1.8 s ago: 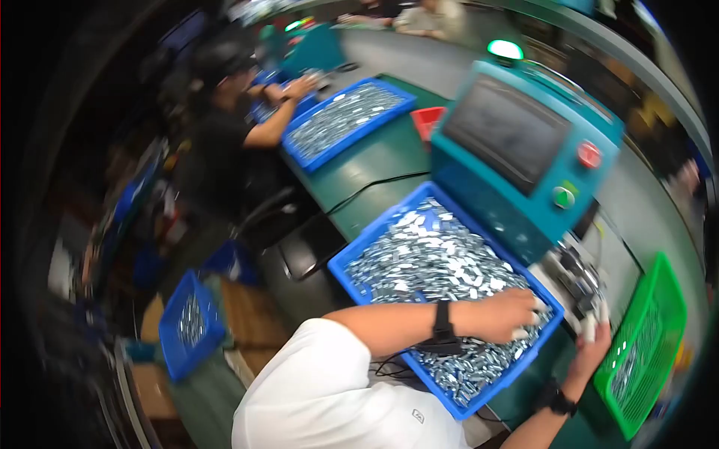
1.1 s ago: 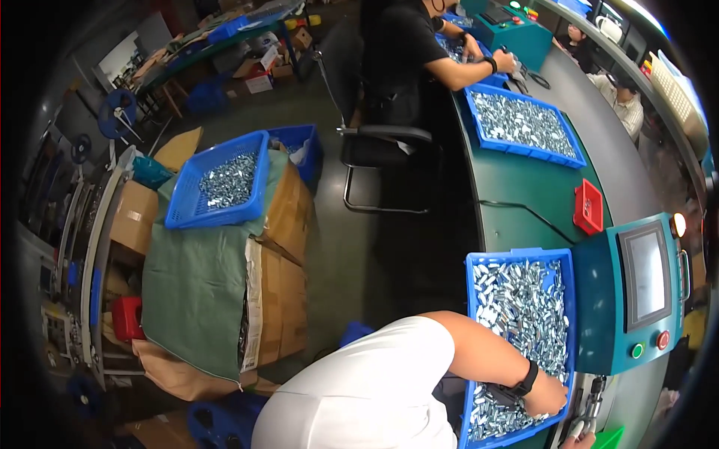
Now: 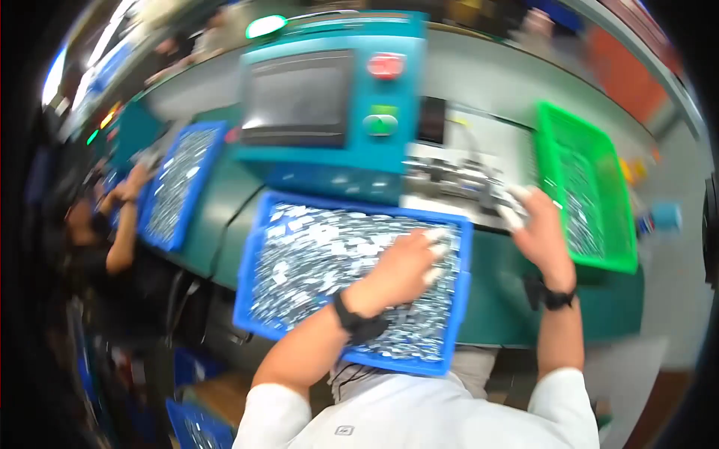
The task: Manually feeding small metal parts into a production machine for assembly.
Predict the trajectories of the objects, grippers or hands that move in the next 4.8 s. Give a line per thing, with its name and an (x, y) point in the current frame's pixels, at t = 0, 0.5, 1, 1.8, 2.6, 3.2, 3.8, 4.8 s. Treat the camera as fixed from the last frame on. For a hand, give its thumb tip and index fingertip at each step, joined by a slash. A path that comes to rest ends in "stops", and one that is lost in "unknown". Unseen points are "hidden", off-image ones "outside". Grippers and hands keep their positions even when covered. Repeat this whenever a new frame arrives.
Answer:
sliding metal fixture block: (502, 196) (506, 190) (512, 201) (517, 201) (518, 203) (515, 202) (509, 199) (504, 201)
small silver metal part: hidden hidden hidden (429, 254) (486, 202) (494, 186) (490, 188) (487, 188)
left hand: (437, 273)/(449, 250) (440, 276)/(453, 253) (433, 276)/(447, 255) (419, 269)/(428, 256) (474, 215)/(482, 205) (475, 183)/(493, 180) (432, 273)/(448, 258) (426, 270)/(439, 253)
right hand: (505, 212)/(508, 190) (493, 212)/(496, 184) (537, 209)/(556, 181) (494, 225)/(510, 196) (491, 220)/(508, 191) (484, 221)/(500, 190) (480, 228)/(488, 187) (477, 236)/(487, 189)

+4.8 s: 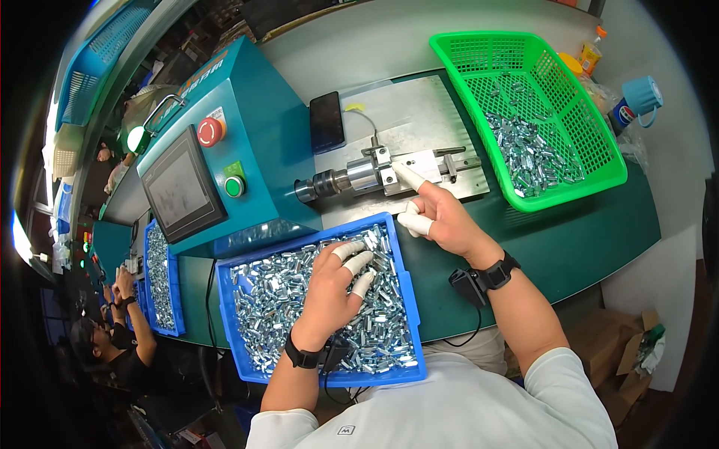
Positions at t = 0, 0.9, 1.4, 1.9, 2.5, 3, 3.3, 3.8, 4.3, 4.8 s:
small silver metal part: hidden hidden hidden hidden (350, 249) (394, 177) (397, 161) (398, 162) (394, 165) (392, 167)
left hand: (368, 277)/(371, 256) (368, 274)/(367, 250) (365, 269)/(365, 246) (355, 260)/(358, 241) (345, 254)/(345, 250) (383, 183)/(387, 170) (383, 168)/(396, 154) (381, 170)/(394, 156) (369, 269)/(377, 254) (375, 278)/(380, 260)
right hand: (400, 224)/(394, 165) (396, 200)/(391, 160) (475, 148)/(500, 108) (426, 193)/(437, 149) (426, 193)/(434, 150) (421, 194)/(425, 157) (416, 195)/(419, 159) (408, 202)/(411, 159) (397, 216)/(396, 162) (396, 224)/(393, 165)

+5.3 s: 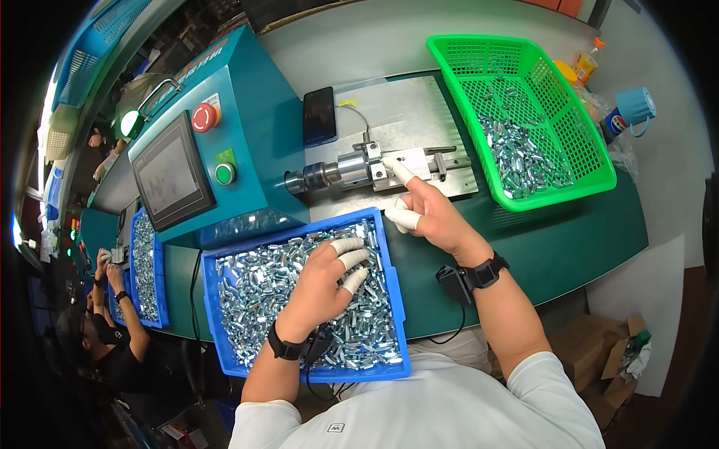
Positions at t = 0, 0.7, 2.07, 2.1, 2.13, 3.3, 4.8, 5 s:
small silver metal part: hidden hidden hidden hidden hidden (383, 202) (388, 155) (392, 160)
left hand: (363, 274)/(368, 256) (367, 271)/(371, 254) (368, 274)/(376, 255) (368, 275)/(375, 256) (368, 274)/(375, 256) (379, 207)/(379, 192) (375, 159)/(386, 144) (364, 227)/(373, 210)
right hand: (387, 216)/(383, 161) (396, 191)/(400, 148) (428, 177)/(451, 135) (425, 179)/(447, 136) (424, 179)/(445, 137) (407, 184)/(417, 151) (393, 194)/(395, 156) (393, 198)/(392, 157)

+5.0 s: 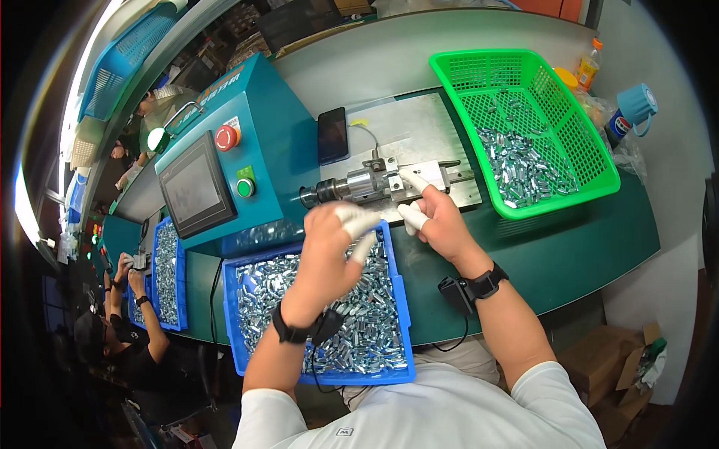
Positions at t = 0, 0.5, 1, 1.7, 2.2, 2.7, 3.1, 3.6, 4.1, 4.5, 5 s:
small silver metal part: (398, 175) (389, 177) (390, 177) hidden hidden (413, 164) (409, 160) (398, 165) stops
left hand: (370, 237)/(378, 221) (370, 282)/(373, 265) (373, 285)/(377, 266) (285, 219)/(251, 185) (286, 216)/(251, 188) (293, 216)/(262, 183) (293, 230)/(255, 197) (358, 275)/(337, 232) (361, 276)/(343, 235) (365, 279)/(349, 237) (367, 280)/(353, 239)
right hand: (398, 211)/(398, 173) (394, 222)/(392, 176) (394, 223)/(392, 176) (408, 201)/(410, 167) (396, 200)/(390, 174) (413, 171)/(412, 151) (415, 162)/(415, 154) (404, 168)/(407, 162) (400, 165)/(404, 165) stops

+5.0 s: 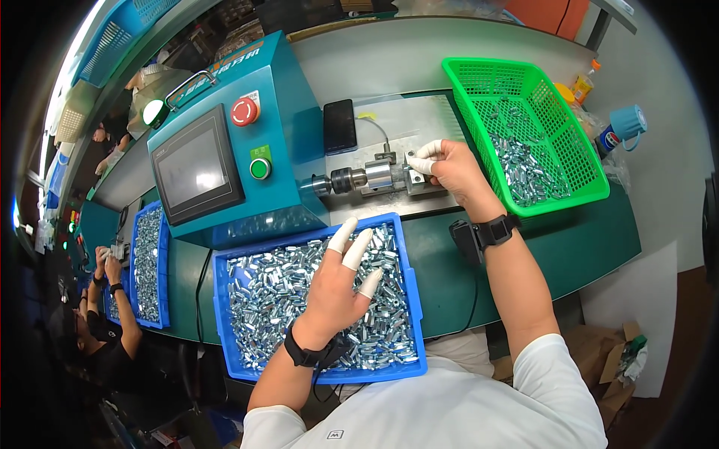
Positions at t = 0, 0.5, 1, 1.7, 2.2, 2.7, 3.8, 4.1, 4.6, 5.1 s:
small silver metal part: (407, 158) (410, 167) (398, 170) (397, 170) (410, 167) hidden (408, 163) (405, 163) (412, 166) (398, 170)
left hand: (376, 273)/(368, 230) (378, 276)/(370, 234) (380, 286)/(380, 249) (380, 285)/(379, 250) (303, 217)/(279, 180) (298, 205)/(272, 168) (310, 229)/(281, 191) (308, 231)/(282, 193) stops
right hand: (407, 160)/(412, 161) (415, 182)/(417, 170) (400, 190)/(403, 172) (400, 190)/(402, 173) (414, 186)/(415, 168) (408, 193)/(399, 169) (417, 164)/(416, 155) (413, 162)/(415, 159) (418, 178)/(418, 166) (403, 188)/(404, 172)

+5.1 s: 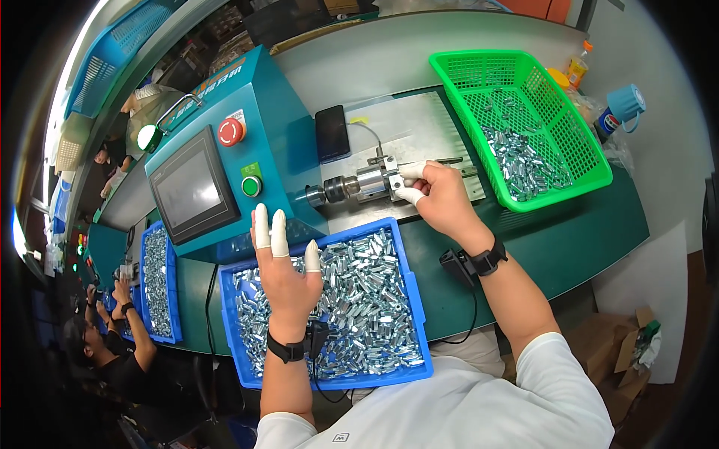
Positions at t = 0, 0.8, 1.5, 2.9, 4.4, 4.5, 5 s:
small silver metal part: (393, 173) (398, 171) hidden (362, 287) (185, 323) stops
small silver metal part: hidden hidden hidden hidden (369, 276) (369, 276) (392, 248)
left hand: (309, 245)/(280, 211) (304, 240)/(268, 206) (302, 233)/(270, 195) (365, 297)/(356, 262) (184, 323)/(172, 322) (181, 319)/(169, 316) (334, 295)/(333, 272)
right hand: (400, 191)/(399, 175) (405, 191)/(405, 174) (404, 189)/(396, 171) (374, 297)/(367, 288) (390, 292)/(384, 290) (392, 291)/(385, 290) (396, 264)/(390, 247)

